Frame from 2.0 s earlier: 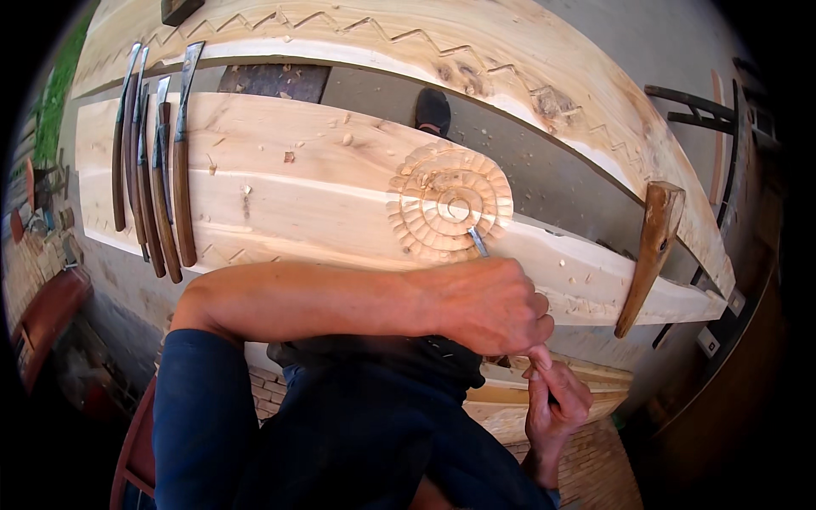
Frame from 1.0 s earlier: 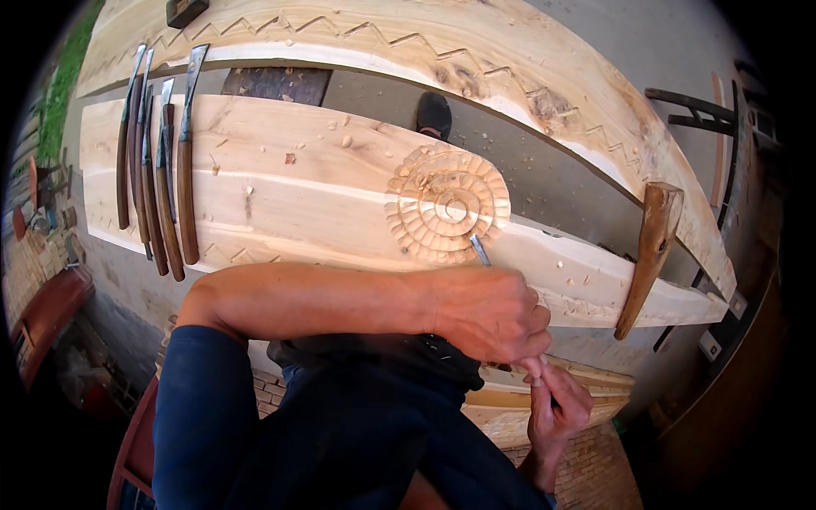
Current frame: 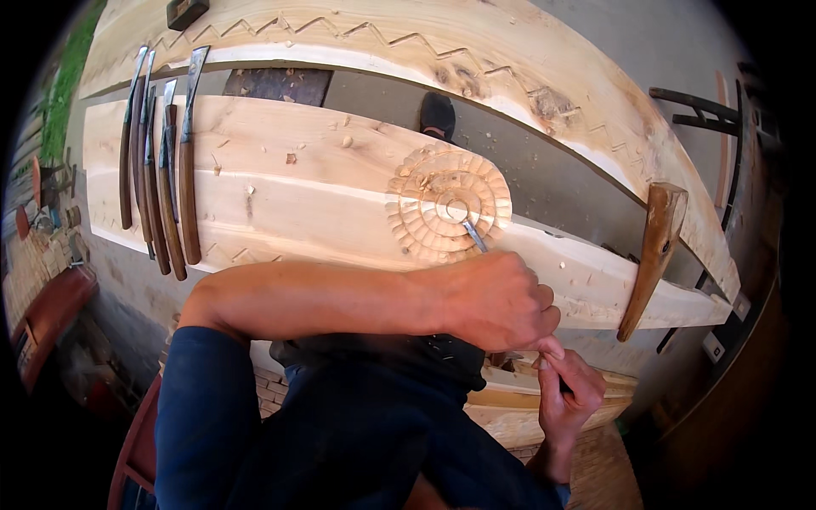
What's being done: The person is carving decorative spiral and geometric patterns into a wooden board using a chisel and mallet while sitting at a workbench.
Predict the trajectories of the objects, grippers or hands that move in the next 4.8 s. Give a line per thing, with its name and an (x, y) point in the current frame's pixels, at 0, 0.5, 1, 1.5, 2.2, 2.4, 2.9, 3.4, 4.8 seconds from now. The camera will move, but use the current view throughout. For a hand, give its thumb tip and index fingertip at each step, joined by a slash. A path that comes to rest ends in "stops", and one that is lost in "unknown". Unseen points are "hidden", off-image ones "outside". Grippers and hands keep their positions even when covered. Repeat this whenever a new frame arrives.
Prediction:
left hand: (541, 350)/(520, 317) (529, 365)/(516, 331) (533, 368)/(516, 331) (533, 358)/(518, 325) (544, 357)/(519, 319) (533, 371)/(519, 336) (534, 366)/(519, 329) (541, 364)/(526, 326) (542, 362)/(529, 329)

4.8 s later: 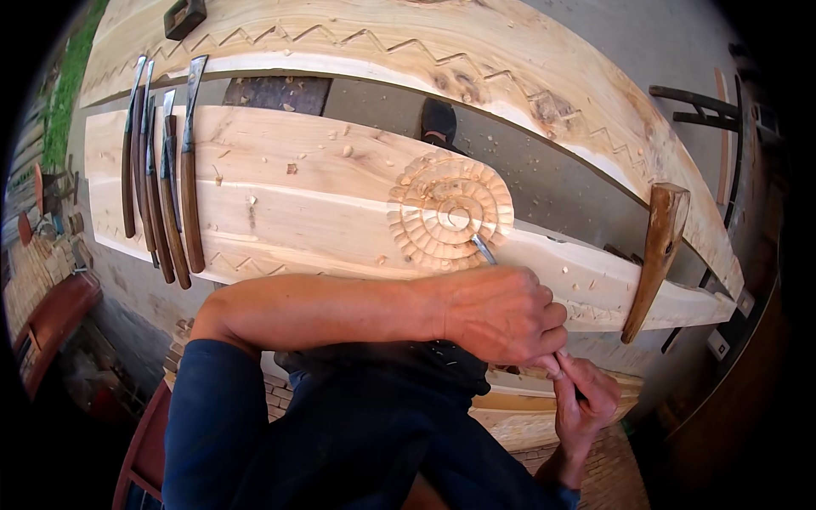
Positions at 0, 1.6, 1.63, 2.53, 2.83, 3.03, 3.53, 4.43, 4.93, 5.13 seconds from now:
narrow chisel with dark wooden handle: (532, 321) (536, 317) (536, 317) (544, 304) (543, 299) (534, 321) (572, 279) (571, 273) (571, 268) (571, 260)
left hand: (544, 366)/(532, 334) (550, 346)/(539, 323) (551, 346)/(539, 323) (553, 323)/(546, 310) (553, 314)/(547, 305) (554, 331)/(557, 324) (584, 306)/(580, 282) (591, 297)/(574, 278) (584, 285)/(579, 273) (585, 278)/(582, 268)
right hand: (556, 368)/(560, 347) (565, 360)/(569, 340) (566, 360)/(569, 340) (574, 342)/(575, 327) (575, 335)/(576, 320) (575, 354)/(580, 339) (613, 318)/(615, 294) (618, 304)/(616, 282) (620, 294)/(618, 272) (619, 280)/(617, 262)

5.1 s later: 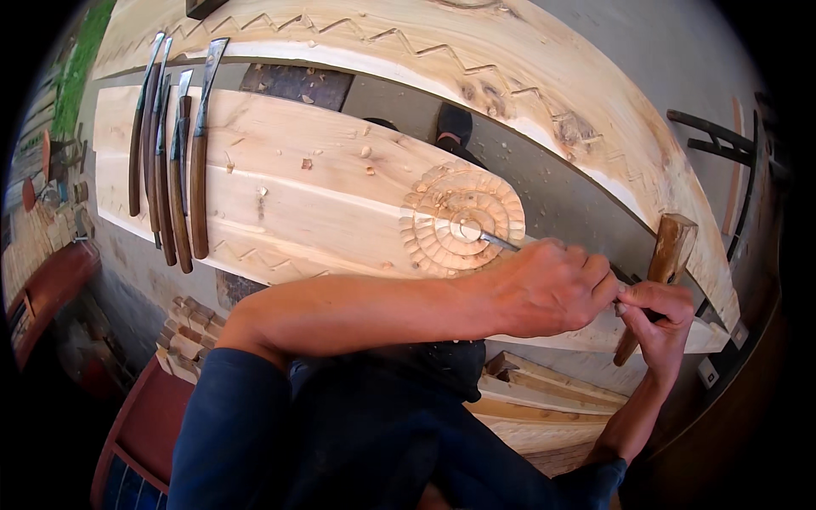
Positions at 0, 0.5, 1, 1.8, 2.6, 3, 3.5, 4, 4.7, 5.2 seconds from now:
narrow chisel with dark wooden handle: (575, 279) (579, 297) (579, 295) (586, 305) (581, 302) (585, 294) (580, 272) (580, 267) (575, 295) (577, 280)
left hand: (587, 299)/(585, 289) (588, 317)/(591, 303) (590, 317)/(601, 296) (594, 324)/(605, 302) (595, 326)/(592, 305) (601, 319)/(598, 295) (605, 301)/(591, 283) (603, 295)/(593, 275) (590, 322)/(594, 300) (602, 310)/(600, 288)
right hand: (620, 304)/(620, 286) (625, 332)/(626, 312) (626, 331)/(625, 311) (624, 344)/(629, 325) (624, 342)/(626, 318) (634, 330)/(633, 308) (628, 298)/(628, 286) (624, 291)/(622, 274) (617, 332)/(617, 310) (625, 311)/(623, 292)

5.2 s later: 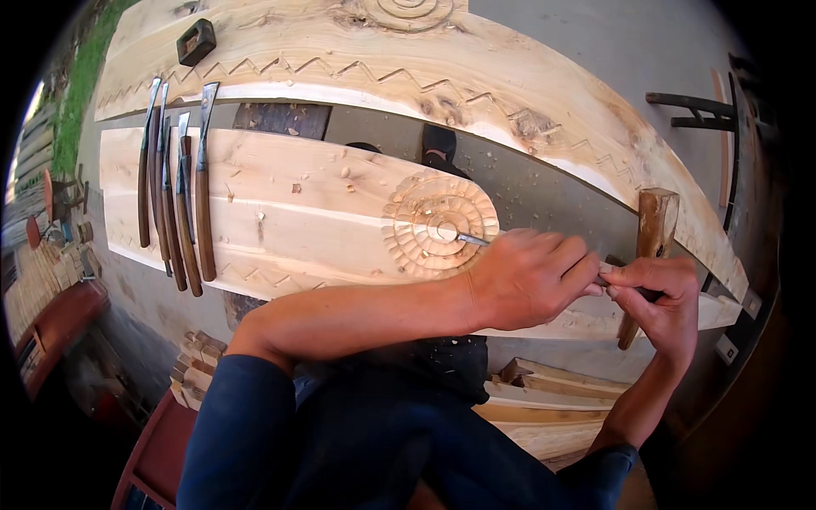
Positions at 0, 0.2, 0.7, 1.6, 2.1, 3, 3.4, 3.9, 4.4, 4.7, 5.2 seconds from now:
narrow chisel with dark wooden handle: (561, 266) (553, 304) (469, 364) (564, 292) (585, 220) (580, 224) (578, 223) (575, 219) (568, 220) (587, 230) (579, 224)
wooden club mallet: (651, 249) (651, 249) (657, 249) (663, 263) stops
left hand: (589, 292)/(583, 270) (572, 311)/(585, 287) (474, 369)/(484, 351) (571, 308)/(582, 271) (604, 233)/(607, 201) (611, 240)/(609, 206) (610, 234)/(605, 206) (602, 230)/(597, 208) (595, 230)/(591, 211) (601, 245)/(624, 205) (606, 239)/(614, 196)
right hand: (614, 290)/(608, 272) (603, 323)/(600, 308) (638, 252)/(670, 230) (699, 286)/(682, 233) (715, 197)/(686, 218) (709, 186)/(684, 224) (705, 181)/(684, 221) (690, 174)/(672, 209) (680, 174)/(663, 206) (704, 191)/(688, 225) (703, 182)/(683, 219)

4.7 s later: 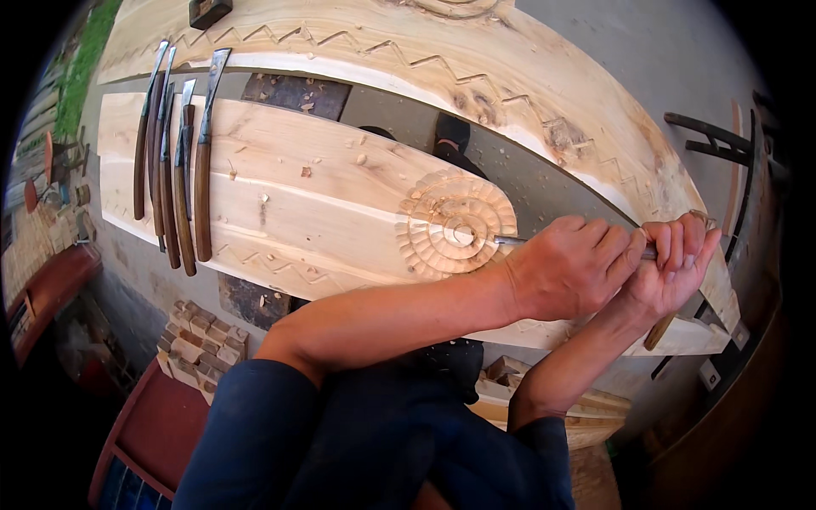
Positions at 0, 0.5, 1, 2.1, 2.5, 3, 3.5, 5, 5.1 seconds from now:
narrow chisel with dark wooden handle: (597, 247) (591, 241) (590, 238) (597, 259) (594, 240) (585, 220) (578, 219) (607, 363) (607, 367)
left hand: (610, 267)/(640, 231) (616, 261)/(631, 220) (623, 256)/(619, 232) (610, 265)/(631, 239) (610, 260)/(632, 227) (632, 248)/(645, 191) (633, 271)/(640, 191) (464, 229)/(463, 226) (462, 223)/(462, 219)
right hand: (715, 226)/(695, 258) (715, 219)/(692, 252) (712, 211)/(689, 249) (736, 243)/(698, 277) (719, 227)/(691, 262) (705, 173)/(687, 216) (688, 171)/(674, 207) (691, 442)/(643, 409) (680, 441)/(629, 402)

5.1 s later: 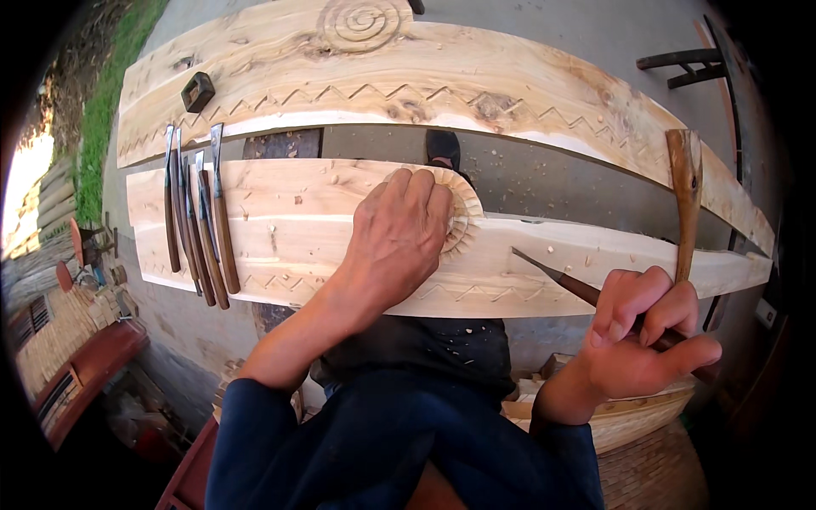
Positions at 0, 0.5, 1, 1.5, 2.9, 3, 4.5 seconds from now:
narrow chisel with dark wooden handle: (606, 302) (613, 296) (583, 285) (225, 22) (504, 111) (505, 111) (499, 126)
left hand: (440, 212)/(436, 207) (470, 340)/(471, 299) (446, 323)/(438, 293) (411, 270)/(398, 269) (488, 148)/(474, 134) (488, 148)/(474, 133) (496, 137)/(490, 116)
right hand: (722, 363)/(645, 336) (723, 345)/(652, 324) (734, 254)/(649, 286) unknown

